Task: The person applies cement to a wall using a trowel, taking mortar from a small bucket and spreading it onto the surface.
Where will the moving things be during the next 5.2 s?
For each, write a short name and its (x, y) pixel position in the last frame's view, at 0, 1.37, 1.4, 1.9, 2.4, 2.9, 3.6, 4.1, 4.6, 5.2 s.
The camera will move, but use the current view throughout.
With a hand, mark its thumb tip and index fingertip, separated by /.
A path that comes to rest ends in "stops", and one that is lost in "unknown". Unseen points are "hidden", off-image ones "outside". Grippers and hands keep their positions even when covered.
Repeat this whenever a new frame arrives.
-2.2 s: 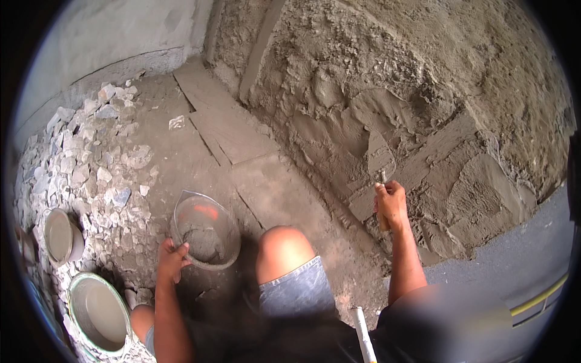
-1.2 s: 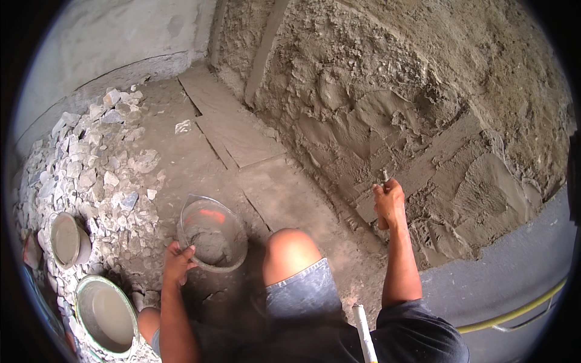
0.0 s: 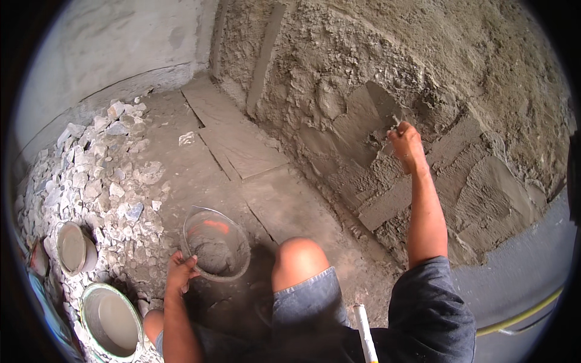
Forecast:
pointed steel trowel with wooden handle: (389, 113) (345, 92) (348, 91) (418, 116) (383, 111) (411, 174) (444, 169) (447, 112) (482, 144) (409, 177)
right hand: (391, 133)/(396, 131) (349, 105)/(355, 105) (350, 104)/(357, 104) (414, 142)/(416, 143) (383, 130)/(387, 129) (409, 197)/(413, 195) (438, 193)/(439, 202) (451, 130)/(450, 141) (479, 165)/(477, 177) (428, 191)/(431, 192)

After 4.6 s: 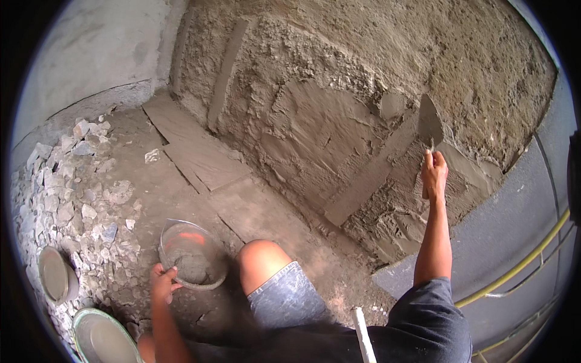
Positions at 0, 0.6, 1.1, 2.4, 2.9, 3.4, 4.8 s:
pointed steel trowel with wooden handle: (430, 133) (365, 171) (296, 250) (232, 192) (264, 185) (210, 243) (204, 264)
small orange mortar bucket with wire handle: (193, 256) (192, 256) (194, 259) (192, 261) (193, 259) (204, 260) (190, 258)
left hand: (175, 269)/(171, 269) (172, 269)/(169, 269) (173, 276)/(169, 274) (176, 280)/(170, 282) (180, 277)/(171, 275) (204, 272)/(198, 264) (190, 275)/(185, 266)
right hand: (429, 151)/(428, 162) (385, 182)/(387, 182) (310, 260)/(309, 263) (249, 185)/(248, 186) (280, 198)/(286, 195) (218, 238)/(221, 238) (220, 275)/(227, 271)

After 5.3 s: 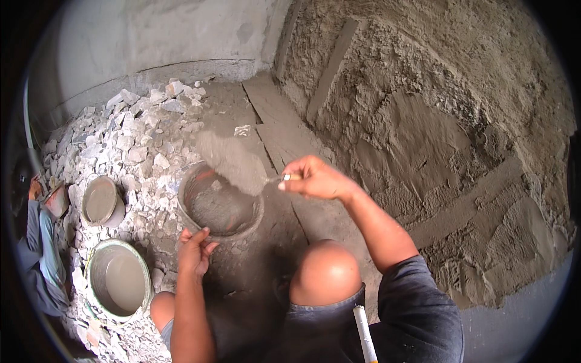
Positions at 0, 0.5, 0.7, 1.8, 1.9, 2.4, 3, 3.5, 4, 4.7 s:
pointed steel trowel with wooden handle: (250, 174) (422, 119) (352, 211) (262, 216) (263, 207) (265, 227) (256, 198) (416, 100) (359, 134) (415, 105)
small orange mortar bucket with wire handle: (221, 201) (236, 210) (249, 209) (250, 213) (252, 211) (257, 206) (240, 194) (242, 210) (252, 207) (256, 206)
left hand: (205, 230)/(198, 228) (221, 233)/(214, 231) (234, 230)/(229, 230) (243, 233)/(237, 224) (248, 231)/(243, 222) (251, 228)/(245, 214) (224, 219)/(221, 218) (229, 225)/(221, 226) (244, 214)/(237, 213) (249, 207)/(244, 206)
right hand: (282, 189)/(288, 189) (428, 140)/(426, 145) (363, 231)/(363, 234) (279, 215)/(279, 214) (281, 204)/(283, 204) (277, 235)/(279, 234) (281, 206)/(279, 210) (426, 109)/(420, 112) (368, 146)/(371, 152) (427, 120)/(432, 121)

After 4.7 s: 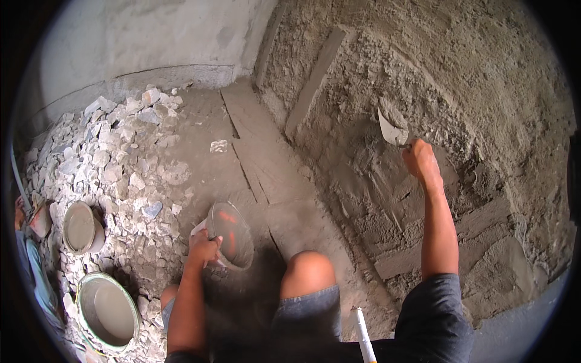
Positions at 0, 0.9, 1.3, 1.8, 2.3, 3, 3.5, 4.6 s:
pointed steel trowel with wooden handle: (397, 132) (382, 140) (332, 167) (363, 167) (396, 167) (388, 136) (313, 222) (180, 209)
small orange mortar bucket with wire handle: (227, 236) (228, 232) (233, 228) (231, 232) (223, 235) (230, 234) (200, 263) (171, 285)
left hand: (220, 238)/(215, 235) (216, 240)/(213, 238) (218, 236)/(214, 237) (218, 238)/(208, 232) (213, 235)/(209, 231) (222, 236)/(214, 228) (220, 238)/(217, 236) (118, 299)/(114, 296)
right hand: (409, 149)/(414, 149) (391, 148)/(388, 153) (338, 180)/(344, 179) (374, 181)/(376, 186) (407, 186)/(410, 187) (397, 145)/(394, 150) (322, 238)/(329, 223) (201, 226)/(203, 216)

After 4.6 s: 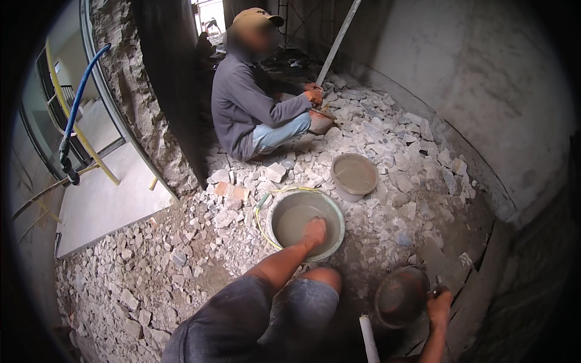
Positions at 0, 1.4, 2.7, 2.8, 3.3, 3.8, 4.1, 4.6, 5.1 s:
pointed steel trowel with wooden handle: (436, 272) (388, 258) (404, 243) (403, 244) (431, 246) (454, 261) (471, 266) (478, 271) (446, 310)
small orange mortar bucket with wire handle: (402, 296) (402, 296) (402, 296) (402, 296) (405, 296) (412, 299) (416, 299) (410, 304) (412, 296)
left hand: (322, 230)/(322, 226) (379, 257)/(382, 252) (383, 249)/(383, 244) (382, 250)/(384, 244) (391, 274)/(381, 272) (405, 287)/(398, 289) (401, 293)/(406, 287) (402, 291)/(404, 283) (394, 284)/(389, 281)
right hand: (430, 295)/(437, 293) (383, 275)/(390, 274) (402, 273)/(409, 269) (402, 273)/(410, 269) (426, 261)/(433, 262) (448, 287)/(453, 290) (457, 294)/(460, 297) (462, 299)/(464, 303) (441, 340)/(444, 332)

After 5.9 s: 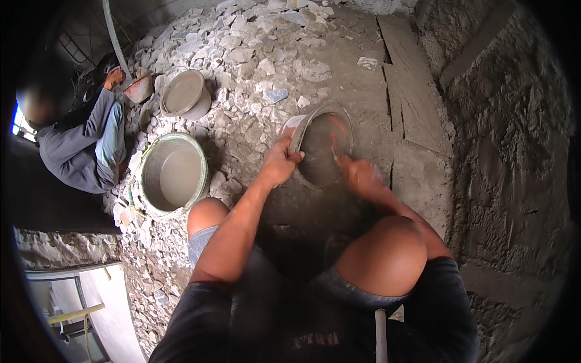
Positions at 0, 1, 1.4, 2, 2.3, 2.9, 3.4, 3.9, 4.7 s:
pointed steel trowel with wooden handle: (332, 151) (341, 143) (355, 156) (351, 141) (389, 139) (535, 194) (502, 166) (531, 123) (568, 156)
small orange mortar bucket with wire handle: (320, 146) (324, 148) (345, 147) (355, 119) (352, 118) (338, 130) (338, 133) (338, 130) (344, 132)
left hand: (301, 153)/(295, 141) (309, 159)/(302, 156) (321, 159)/(314, 154) (315, 141)/(312, 132) (310, 137)/(302, 139) (302, 140)/(293, 143) (310, 146)/(299, 152) (315, 140)/(302, 145) (322, 140)/(312, 137)
right hand: (351, 169)/(350, 163) (362, 163)/(362, 159) (378, 151)/(380, 149) (377, 172)/(377, 180) (419, 183)/(419, 182) (532, 236)/(524, 243) (500, 186)/(502, 189) (531, 148)/(532, 154) (559, 197)/(562, 197)

